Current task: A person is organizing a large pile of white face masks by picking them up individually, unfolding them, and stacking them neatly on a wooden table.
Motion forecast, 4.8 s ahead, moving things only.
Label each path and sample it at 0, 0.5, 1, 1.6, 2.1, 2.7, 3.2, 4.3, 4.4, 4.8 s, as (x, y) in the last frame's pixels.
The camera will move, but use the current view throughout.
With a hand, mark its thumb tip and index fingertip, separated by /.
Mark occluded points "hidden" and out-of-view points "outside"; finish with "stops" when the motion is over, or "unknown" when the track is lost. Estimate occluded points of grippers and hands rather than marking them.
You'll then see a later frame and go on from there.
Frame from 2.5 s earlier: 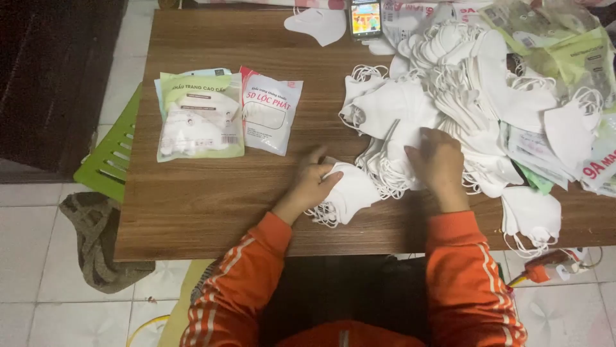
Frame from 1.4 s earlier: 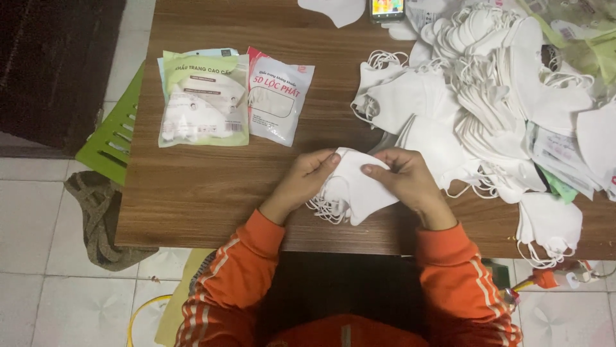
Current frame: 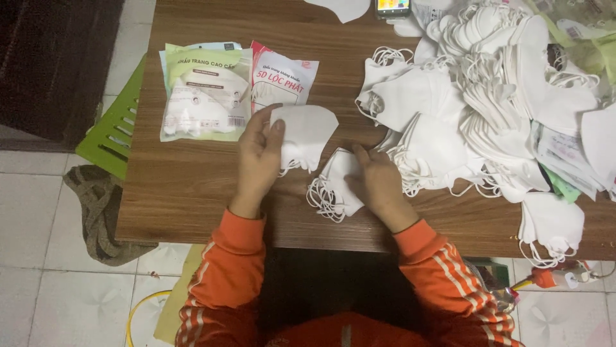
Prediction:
stack of white face masks: (303, 135) (312, 142) (310, 139) (349, 181) (352, 183) (339, 172) (301, 130) (345, 158) stops
small bundle of white face masks: (339, 185) (339, 185) (339, 185) (339, 185) (339, 185) (339, 185) (321, 198) (410, 158) (409, 159) hidden
white folded face mask: hidden hidden hidden hidden hidden hidden hidden (415, 146) (414, 146) (401, 173)
left hand: (276, 120)/(280, 106) (292, 125)/(294, 120) (296, 125)/(294, 119) (336, 156)/(345, 151) (345, 166)/(347, 154) (329, 155)/(327, 128) (272, 122)/(267, 107) (324, 140)/(324, 128) stops
right hand: (348, 180)/(355, 145) (354, 175)/(351, 163) (355, 165)/(353, 158) (360, 163)/(362, 158) (358, 158)/(361, 157) (361, 152)/(363, 156) (343, 193)/(346, 159) (411, 144)/(438, 117) (418, 140)/(437, 117) (413, 149)/(418, 139)

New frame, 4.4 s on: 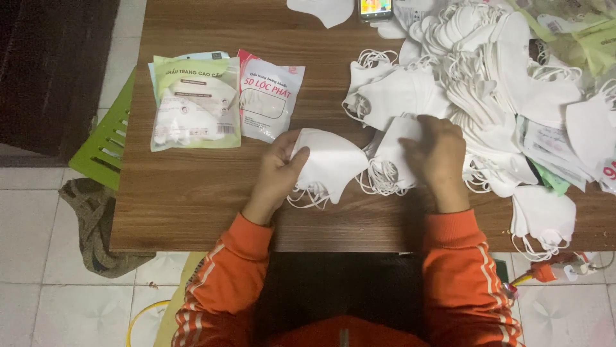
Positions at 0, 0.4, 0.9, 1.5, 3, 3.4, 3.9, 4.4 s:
stack of white face masks: (328, 163) (325, 161) (334, 179) (336, 181) (339, 178) (339, 178) (336, 175) (334, 174)
white folded face mask: (399, 147) (384, 174) (343, 181) (338, 181) (341, 177) (341, 177) (338, 174) (336, 173)
left hand: (308, 146)/(307, 133) (308, 144)/(309, 137) (320, 153)/(328, 147) (327, 162)/(334, 152) (324, 158)/(327, 150) (323, 158)/(327, 150) (318, 159)/(323, 145) (319, 155)/(323, 148)
right hand: (403, 141)/(419, 119) (394, 150)/(399, 140) (350, 161)/(356, 156) (332, 165)/(346, 142) (429, 144)/(447, 131) (435, 141)/(447, 133) (444, 126)/(458, 121) (433, 135)/(455, 117)

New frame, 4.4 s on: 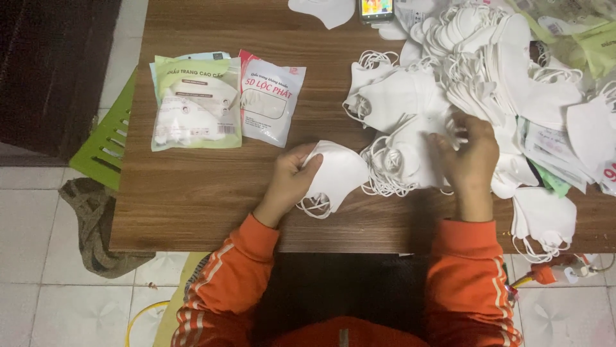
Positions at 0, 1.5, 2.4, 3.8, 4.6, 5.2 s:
stack of white face masks: (336, 174) (338, 180) (336, 171) (339, 175) (339, 177) (340, 187)
white folded face mask: (422, 152) (349, 186) (339, 170) hidden hidden hidden
white folded face mask: hidden (424, 152) (418, 152) (343, 173) (342, 175) hidden
white folded face mask: hidden hidden hidden (425, 157) (427, 154) (357, 195)
left hand: (321, 156)/(325, 149) (324, 157)/(330, 149) (317, 153)/(325, 145) (316, 153)/(320, 151) (318, 155)/(321, 154) (334, 167)/(340, 169)
right hand: (434, 137)/(456, 119) (350, 168)/(355, 163) (419, 151)/(446, 131) (435, 143)/(439, 135) (423, 148)/(440, 137) (356, 178)/(356, 169)

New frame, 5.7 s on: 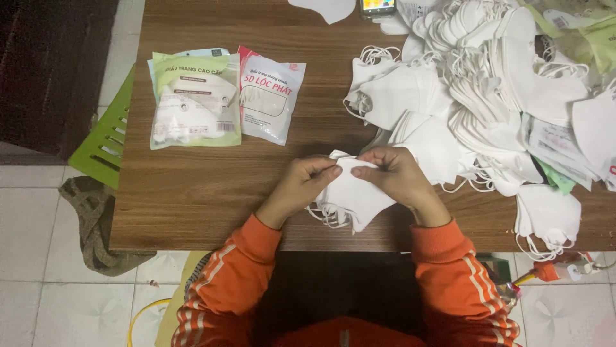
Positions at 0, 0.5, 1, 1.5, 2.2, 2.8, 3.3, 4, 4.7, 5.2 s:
white folded face mask: (358, 191) (354, 181) (348, 175) (347, 173) hidden hidden hidden hidden hidden hidden
white folded face mask: (431, 149) (431, 149) (431, 149) (427, 149) (361, 192) (355, 193) (348, 180) (345, 178) hidden hidden
white folded face mask: hidden hidden hidden hidden (428, 147) (428, 147) (426, 147) (424, 148) (362, 184) (356, 181)
left hand: (339, 169)/(343, 167) (332, 164)/(336, 161) (325, 157)/(332, 156) (324, 157)/(329, 155) (333, 165)/(337, 163) (337, 174)/(340, 170) (332, 166)/(333, 161) stops
right hand: (355, 173)/(357, 166) (376, 157)/(378, 145) (424, 149)/(450, 122) (430, 145)/(446, 131) (357, 180)/(358, 173) (350, 182)/(352, 174) (397, 148)/(397, 141) (423, 142)/(443, 120) (369, 168)/(372, 158) (358, 162)/(362, 159)

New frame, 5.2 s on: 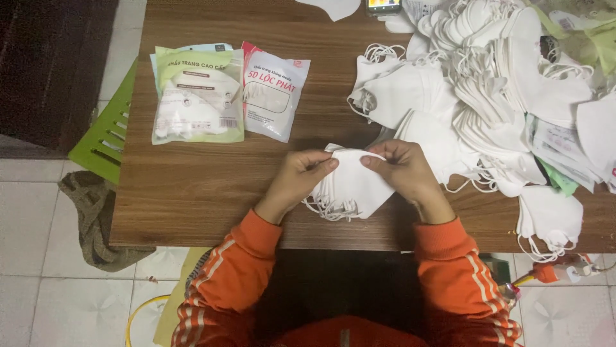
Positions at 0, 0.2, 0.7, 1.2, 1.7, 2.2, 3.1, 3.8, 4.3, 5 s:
white folded face mask: (360, 181) (361, 182) (358, 176) (356, 176) (355, 176) (350, 171) hidden hidden hidden hidden
white folded face mask: (429, 141) (429, 141) (425, 143) (422, 145) (422, 146) (423, 160) (361, 188) (356, 178) (356, 177) hidden
white folded face mask: hidden hidden hidden hidden hidden hidden (426, 145) (426, 145) (428, 145) (363, 181)
right hand: (362, 161)/(366, 158) (362, 160)/(365, 158) (387, 150)/(388, 139) (418, 148)/(439, 125) (414, 145)/(439, 131) (441, 147)/(444, 134) (358, 170)/(361, 164) (422, 145)/(445, 123) (450, 129)/(455, 124) (369, 160)/(371, 155)

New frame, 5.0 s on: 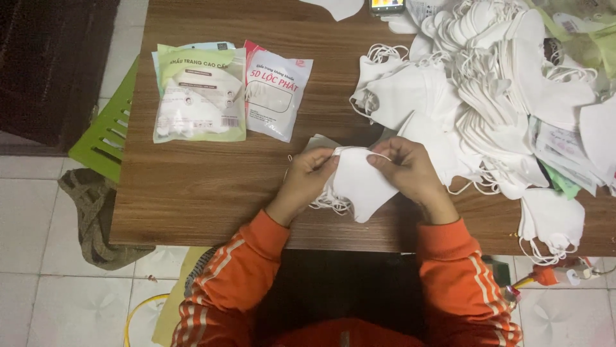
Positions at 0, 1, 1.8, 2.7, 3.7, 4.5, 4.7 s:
stack of white face masks: (345, 177) (345, 178) (342, 169) (336, 167) (338, 166) (340, 167) (336, 170)
white folded face mask: (364, 182) (354, 184) (347, 172) (338, 169) hidden hidden hidden
white folded face mask: (431, 143) (431, 143) (422, 151) (399, 167) (343, 168) (345, 171) (334, 173)
white folded face mask: hidden hidden hidden hidden (409, 156) (405, 215) (377, 201)
left hand: (340, 159)/(341, 152) (334, 158)/(340, 146) (329, 160)/(338, 150) (331, 150)/(335, 147) (323, 147)/(328, 148) (324, 148)/(329, 149) (332, 153)/(338, 154)
right hand: (371, 161)/(372, 156) (364, 164)/(369, 157) (425, 135)/(434, 126) (414, 143)/(421, 134) (423, 139)/(425, 135) (403, 183)/(402, 168) (374, 172)/(376, 164)

